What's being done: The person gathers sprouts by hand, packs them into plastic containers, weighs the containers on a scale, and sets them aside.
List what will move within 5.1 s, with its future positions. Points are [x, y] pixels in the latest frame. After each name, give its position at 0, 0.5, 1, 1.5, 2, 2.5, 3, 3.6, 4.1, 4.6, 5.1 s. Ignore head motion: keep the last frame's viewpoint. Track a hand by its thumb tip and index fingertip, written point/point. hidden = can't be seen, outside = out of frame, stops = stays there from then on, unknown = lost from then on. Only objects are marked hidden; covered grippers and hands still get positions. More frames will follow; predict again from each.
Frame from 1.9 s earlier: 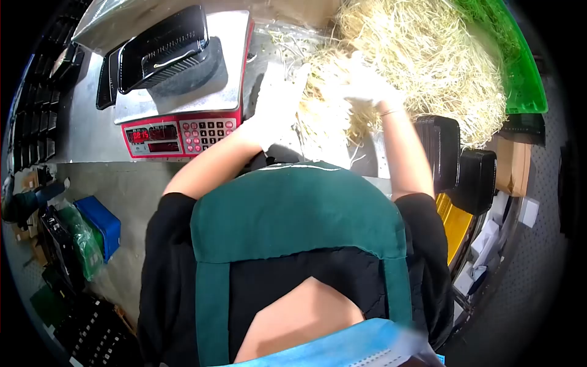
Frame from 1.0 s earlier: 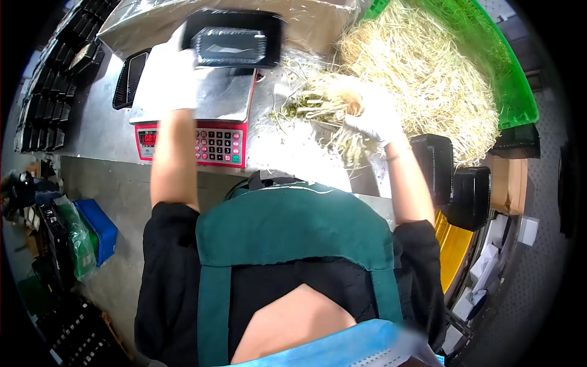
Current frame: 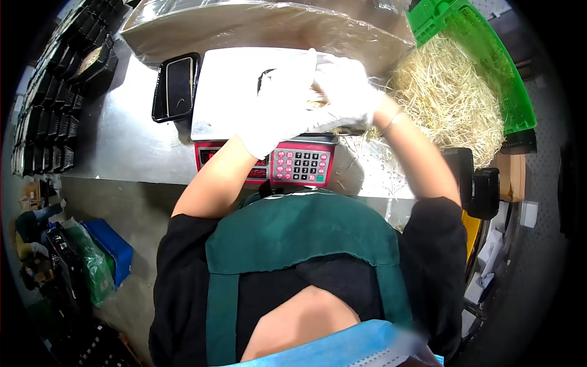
bunch of bean sprouts: [318, 95] [318, 103] [312, 99] [324, 104] [326, 106] [326, 102] [309, 106] [318, 100] [313, 105] [312, 101] [311, 98]
left hand: [325, 102]/[315, 60] [322, 104]/[319, 79] [216, 94]/[209, 76] [322, 104]/[321, 77] [319, 98]/[318, 75] [338, 103]/[320, 44] [319, 116]/[312, 79] [323, 115]/[318, 89] [270, 109]/[253, 82] [314, 119]/[312, 83] [322, 118]/[302, 75]
right hand: [313, 120]/[307, 71] [373, 111]/[378, 72] [354, 140]/[371, 121] [353, 118]/[349, 77] [442, 88]/[440, 72] [363, 114]/[371, 64] [308, 93]/[307, 86] [319, 100]/[318, 76] [388, 100]/[390, 80] [309, 114]/[309, 93] [300, 3]/[306, 1]

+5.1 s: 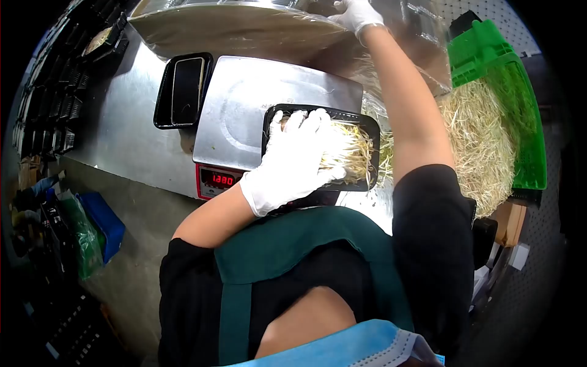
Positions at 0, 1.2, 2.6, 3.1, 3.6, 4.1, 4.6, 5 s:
black plastic container: [321, 148] [320, 148] [289, 124] [101, 120] [89, 38] hidden hidden hidden
bunch of bean sprouts: [328, 150] [320, 151] [289, 128] [96, 119] [88, 35] hidden hidden hidden
clear plastic lid: [338, 13] [320, 141] [288, 120] [98, 116] [90, 34] hidden hidden hidden
black plastic container: hidden [449, 240] [453, 219] [271, 99] [267, 104] stops
left hand: [336, 169]/[324, 115] [290, 107]/[282, 89] [280, 145]/[285, 137] [93, 125]/[95, 127] [83, 39]/[87, 38] [106, 99]/[113, 95] [382, 209]/[381, 181] [382, 193]/[388, 167]
right hand: [335, 16]/[342, 14] [361, 118]/[359, 112] [457, 223]/[460, 223] [268, 144]/[249, 125] [345, 172]/[381, 159] [392, 180]/[429, 180] [427, 138]/[445, 105] [426, 137]/[439, 111]

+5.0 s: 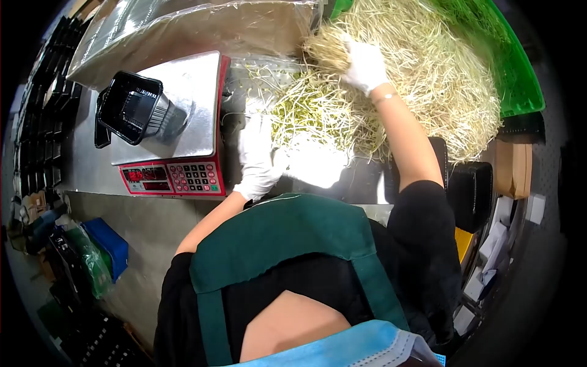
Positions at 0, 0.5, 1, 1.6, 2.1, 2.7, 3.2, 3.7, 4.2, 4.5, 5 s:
bunch of bean sprouts: [330, 50] [465, 48] [291, 139] [320, 150] [310, 159] [311, 152] [312, 143] [304, 141] [309, 132] [302, 138] [318, 107]
left hand: [279, 150]/[266, 117] [266, 159]/[266, 135] [282, 138]/[276, 91] [294, 151]/[306, 107] [295, 149]/[300, 140] [299, 138]/[302, 111] [294, 134]/[301, 124] [282, 136]/[291, 120] [299, 131]/[304, 100] [296, 126]/[301, 104] [303, 111]/[298, 75]
right hand: [339, 73]/[343, 38] [453, 48]/[461, 23] [288, 151]/[281, 94] [380, 102]/[373, 80] [356, 75]/[361, 71] [297, 123]/[309, 109] [374, 109]/[365, 101] [327, 98]/[324, 79] [304, 123]/[327, 95] [307, 162]/[328, 115] [341, 124]/[339, 85]

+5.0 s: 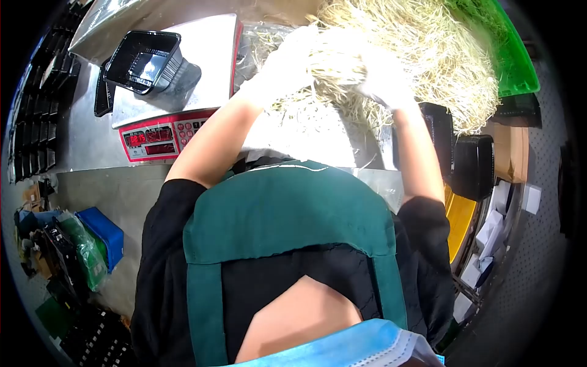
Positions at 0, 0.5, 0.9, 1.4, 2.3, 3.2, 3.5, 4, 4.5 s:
black plastic container: [145, 62] [145, 62] [145, 62] [145, 62] [145, 62] [187, 44] [177, 50] [177, 50] [192, 36]
bunch of bean sprouts: [335, 64] [324, 56] [318, 78] [392, 77] [315, 79] [303, 70] [296, 67] [297, 70] [299, 71]
left hand: [322, 66]/[317, 34] [299, 77]/[291, 40] [295, 85]/[301, 59] [302, 87]/[314, 76] [309, 142]/[314, 124] [141, 47]/[142, 35] [177, 145]/[173, 135] [157, 51]/[153, 44] [151, 47]/[154, 37]
right hand: [356, 82]/[354, 47] [340, 72]/[337, 34] [343, 79]/[340, 55] [410, 65]/[404, 48] [288, 95]/[312, 45] [300, 94]/[311, 58] [300, 94]/[307, 52] [299, 92]/[308, 52] [302, 89]/[308, 57]

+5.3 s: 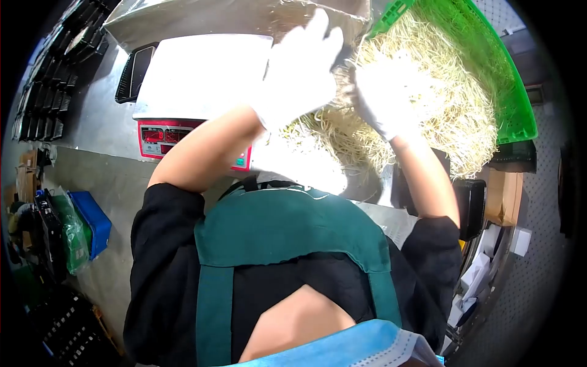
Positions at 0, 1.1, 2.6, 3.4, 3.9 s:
bunch of bean sprouts: [347, 92] [216, 72] [203, 74] [196, 79] [197, 77]
left hand: [321, 71]/[334, 31] [231, 92]/[222, 55] [219, 85]/[219, 53] [162, 73]/[163, 43] [222, 90]/[216, 53]
right hand: [352, 91]/[358, 79] [267, 83]/[257, 50] [253, 97]/[236, 42] [439, 178]/[454, 166] [216, 69]/[229, 41]

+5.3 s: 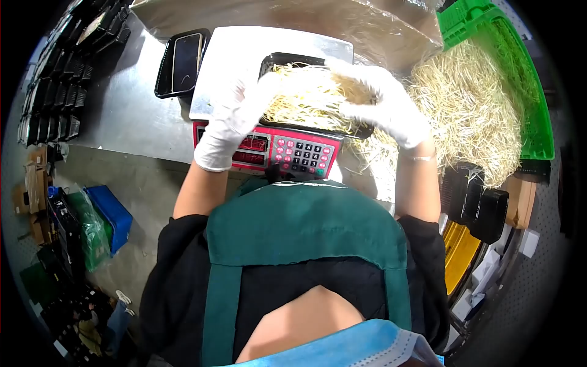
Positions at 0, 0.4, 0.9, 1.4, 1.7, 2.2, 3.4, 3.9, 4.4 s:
black plastic container: [316, 96] [316, 96] [316, 96] [316, 96] [316, 96] [305, 88] [295, 80] [227, 68] [91, 44]
bunch of bean sprouts: [314, 95] [319, 88] [316, 80] [307, 86] [307, 86] [303, 88] [295, 78] [225, 64] [88, 41]
clear plastic lid: hidden hidden outside outside [292, 73] [304, 85] [295, 76] [226, 62] [89, 40]
black plastic container: [461, 193] [461, 193] [461, 193] [461, 193] [461, 193] [461, 193] [457, 191] [488, 182] [245, 48]
left hand: [275, 82]/[274, 57] [322, 114]/[330, 66] [316, 104]/[309, 52] [286, 87]/[265, 24] [257, 79]/[259, 27] [260, 43]/[265, 40] [269, 118]/[272, 135] [193, 97]/[209, 92] [81, 50]/[87, 47]
right hand: [342, 112]/[332, 72] [303, 104]/[327, 57] outside outside [382, 86]/[418, 34] [351, 51]/[345, 55] [472, 185]/[479, 186] [478, 195]/[482, 196] [276, 98]/[273, 73]

